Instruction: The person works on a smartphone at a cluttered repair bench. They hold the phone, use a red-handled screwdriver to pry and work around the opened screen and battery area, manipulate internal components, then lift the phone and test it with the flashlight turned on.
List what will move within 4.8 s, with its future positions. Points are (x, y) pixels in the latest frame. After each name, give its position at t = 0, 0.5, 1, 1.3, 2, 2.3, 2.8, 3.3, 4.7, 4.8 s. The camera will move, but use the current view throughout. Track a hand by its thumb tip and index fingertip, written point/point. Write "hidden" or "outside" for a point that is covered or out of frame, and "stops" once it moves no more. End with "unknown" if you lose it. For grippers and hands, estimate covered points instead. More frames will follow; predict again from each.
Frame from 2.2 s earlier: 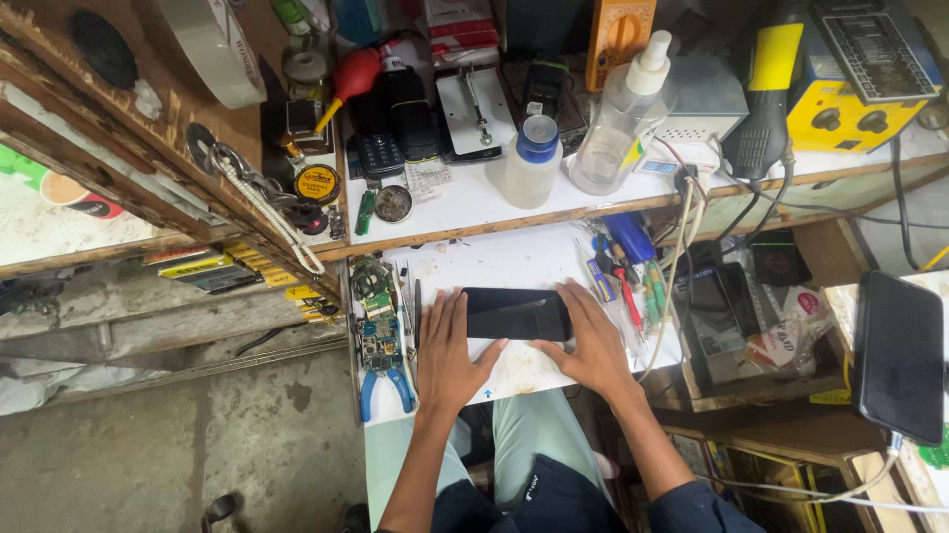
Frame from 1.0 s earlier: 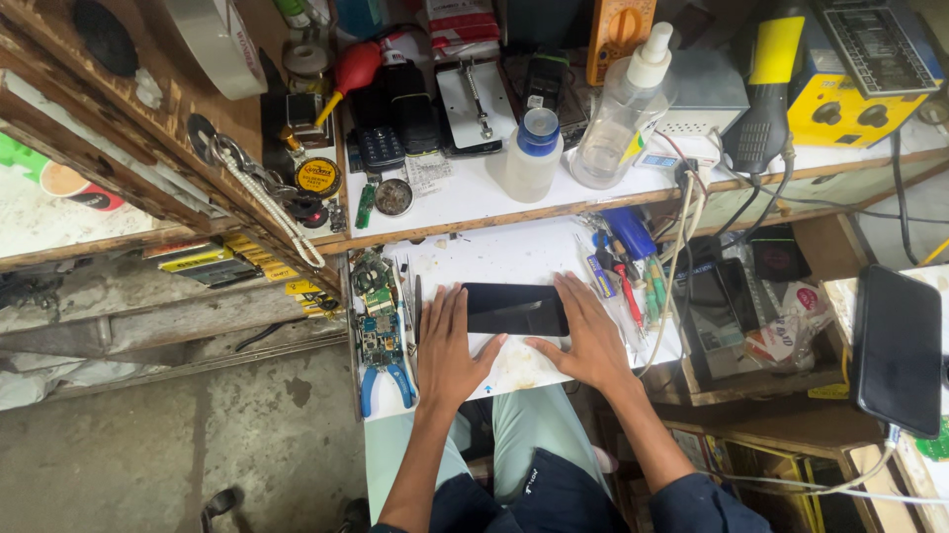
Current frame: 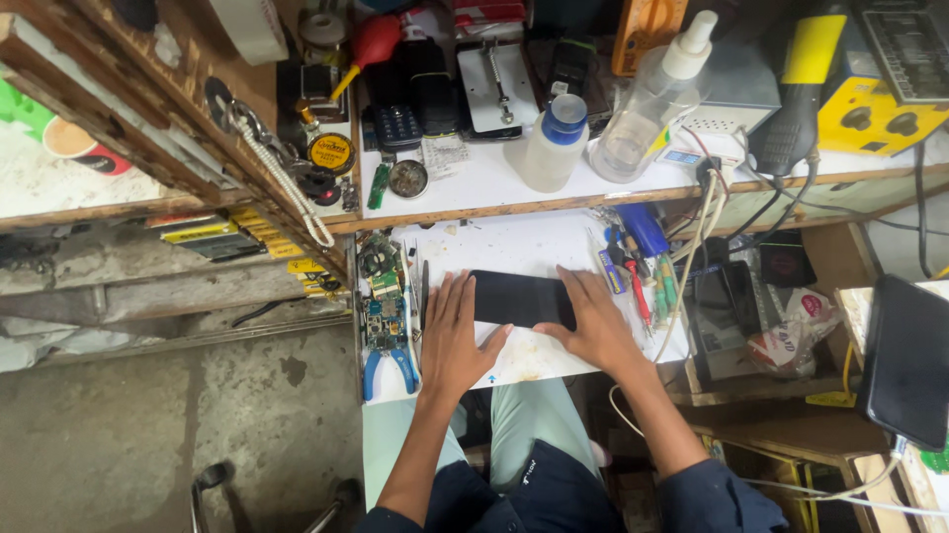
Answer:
black smartphone with open back: (522, 301) (522, 303) (533, 299) (530, 303) (501, 314) (505, 318) (513, 321) (510, 308) stops
left hand: (506, 327)/(467, 278) (500, 323)/(469, 276) (501, 298)/(511, 294) (500, 295)/(510, 271) (447, 292)/(502, 264) (443, 291)/(518, 268) (455, 289)/(525, 279) (486, 308)/(501, 309) (538, 335)/(525, 294) (539, 334)/(525, 294)
right hand: (538, 332)/(563, 269) (541, 332)/(557, 289) (560, 321)/(566, 302) (566, 320)/(549, 308) (507, 377)/(517, 338) (532, 372)/(539, 340) (548, 365)/(537, 356) (551, 334)/(567, 300) (644, 295)/(648, 274) (651, 293)/(657, 260)

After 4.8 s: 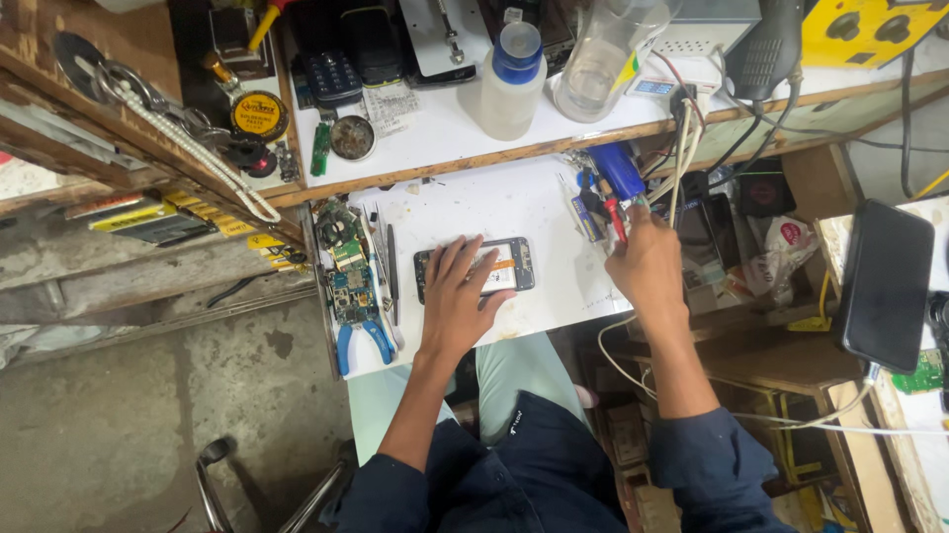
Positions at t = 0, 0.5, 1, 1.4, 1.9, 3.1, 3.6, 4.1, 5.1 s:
red-handled screwdriver: (615, 219) (596, 209) (589, 224) (607, 226) (613, 224) (642, 218) (574, 212) (578, 267) (607, 237)
thin metal blade: hidden hidden hidden hidden (578, 272) (567, 234) (567, 234) (567, 234) (556, 253)
left hand: (512, 293)/(494, 253) (519, 292)/(515, 256) (563, 259)/(553, 241) (570, 261)/(572, 256) (579, 258)/(582, 259) (546, 237)/(545, 230) (526, 294)/(515, 254) (523, 294)/(512, 256) (532, 292)/(513, 261)
right hand: (626, 240)/(631, 205) (585, 218)/(631, 168) (578, 233)/(625, 188) (596, 235)/(636, 188) (602, 236)/(638, 183) (628, 225)/(680, 184) (561, 220)/(608, 183) (567, 270)/(614, 240) (600, 238)/(652, 210)

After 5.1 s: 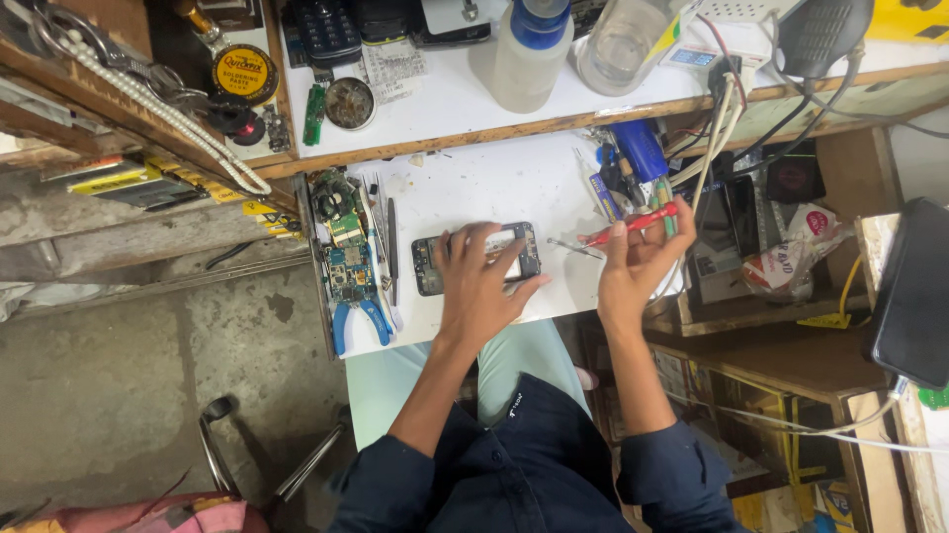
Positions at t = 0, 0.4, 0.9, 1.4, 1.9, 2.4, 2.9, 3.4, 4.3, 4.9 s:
red-handled screwdriver: (626, 227) (687, 234) (707, 236) (586, 201) (579, 199) (555, 205) hidden hidden (530, 224) hidden
thin metal blade: (571, 247) (596, 264) hidden hidden hidden hidden hidden hidden hidden hidden
left hand: (540, 282)/(521, 247) (561, 263)/(577, 250) (603, 219)/(628, 198) (534, 278)/(525, 241) (533, 278)/(525, 239) (532, 280)/(522, 241) (532, 280)/(517, 246) (531, 280)/(517, 245) (456, 303)/(434, 240) (442, 303)/(423, 249)
right hand: (618, 227)/(678, 199) (682, 228)/(757, 211) (694, 231)/(769, 215) (573, 204)/(628, 171) (565, 203)/(616, 173) (546, 214)/(574, 187) (520, 218)/(533, 200) (532, 219)/(526, 189) (529, 215)/(533, 199) (521, 218)/(524, 199)

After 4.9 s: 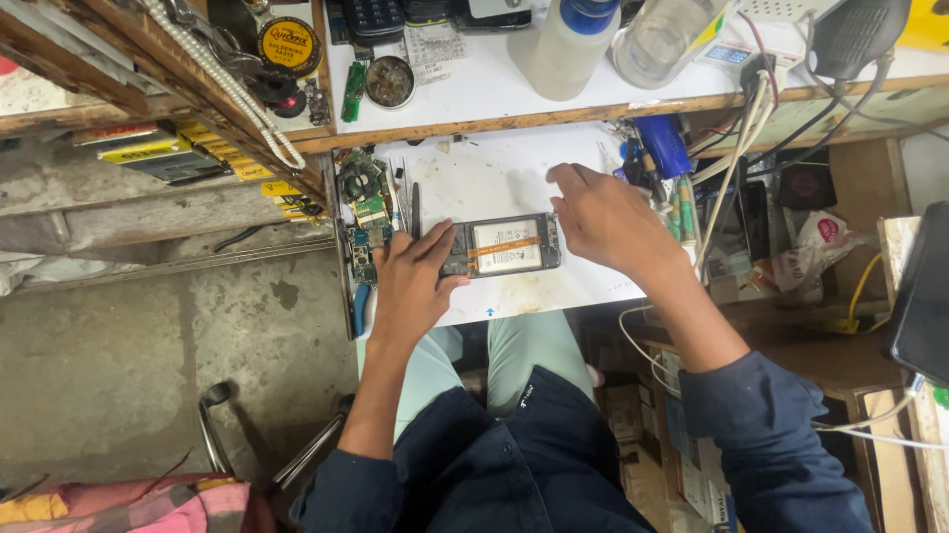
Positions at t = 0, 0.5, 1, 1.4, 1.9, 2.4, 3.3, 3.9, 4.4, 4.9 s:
red-handled screwdriver: hidden hidden (563, 210) (565, 208) (577, 203) (576, 203) (567, 207) (588, 192) (588, 158) (557, 141)
left hand: (467, 287)/(451, 231) (466, 287)/(461, 223) (485, 280)/(461, 223) stops
right hand: (555, 202)/(558, 183) (552, 198)/(575, 197) (562, 191)/(572, 192) (563, 197)/(569, 186) (564, 206)/(581, 195) (573, 203)/(577, 180) (570, 200)/(567, 169) (584, 193)/(608, 155) (581, 149)/(603, 127) (582, 114)/(570, 114)

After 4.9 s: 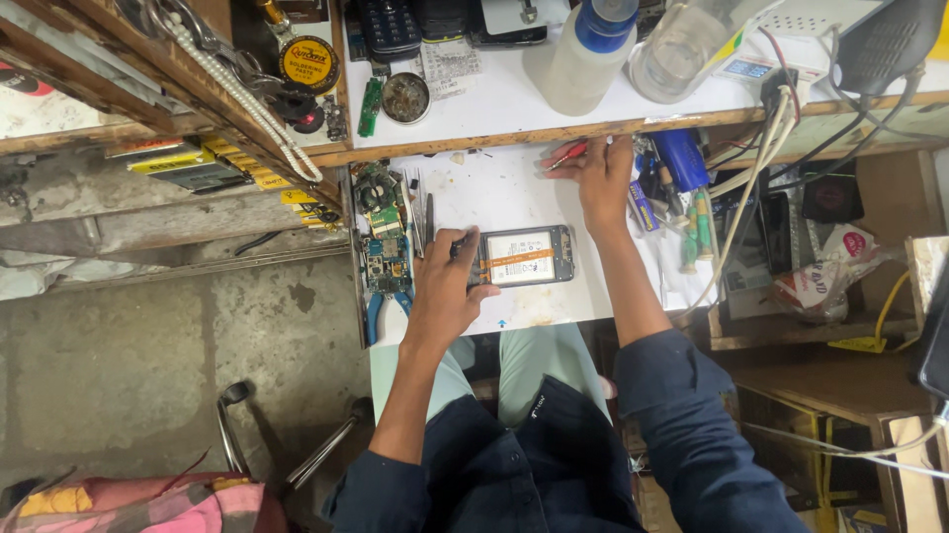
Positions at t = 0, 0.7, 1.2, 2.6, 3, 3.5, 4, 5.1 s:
red-handled screwdriver: (571, 154) (575, 152) (611, 207) (577, 220) (574, 222) (571, 224) (567, 229) (563, 225)
right hand: (597, 128)/(585, 127) (606, 126)/(599, 120) (600, 203)/(628, 190) (562, 219)/(580, 219) (562, 209)/(564, 189) (560, 224)/(577, 204) (562, 235)/(577, 212) (563, 223)/(572, 203)

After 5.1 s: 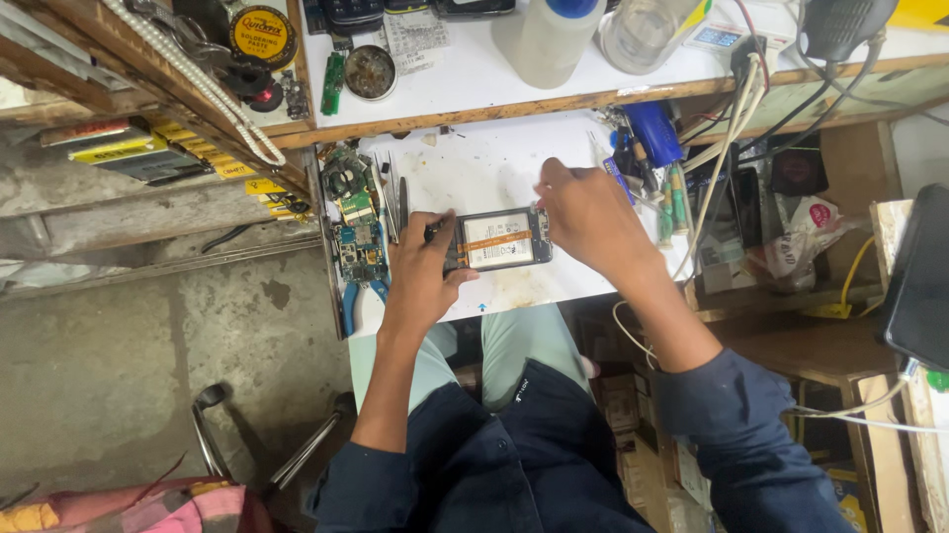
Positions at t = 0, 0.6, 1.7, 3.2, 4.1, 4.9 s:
red-handled screwdriver: (540, 201) (551, 201) (571, 129) (572, 131) (592, 197) hidden
right hand: (540, 199)/(548, 178) (548, 192)/(555, 172) (570, 119)/(601, 95) (583, 116)/(579, 113) (583, 200)/(624, 167) (543, 214)/(570, 221)

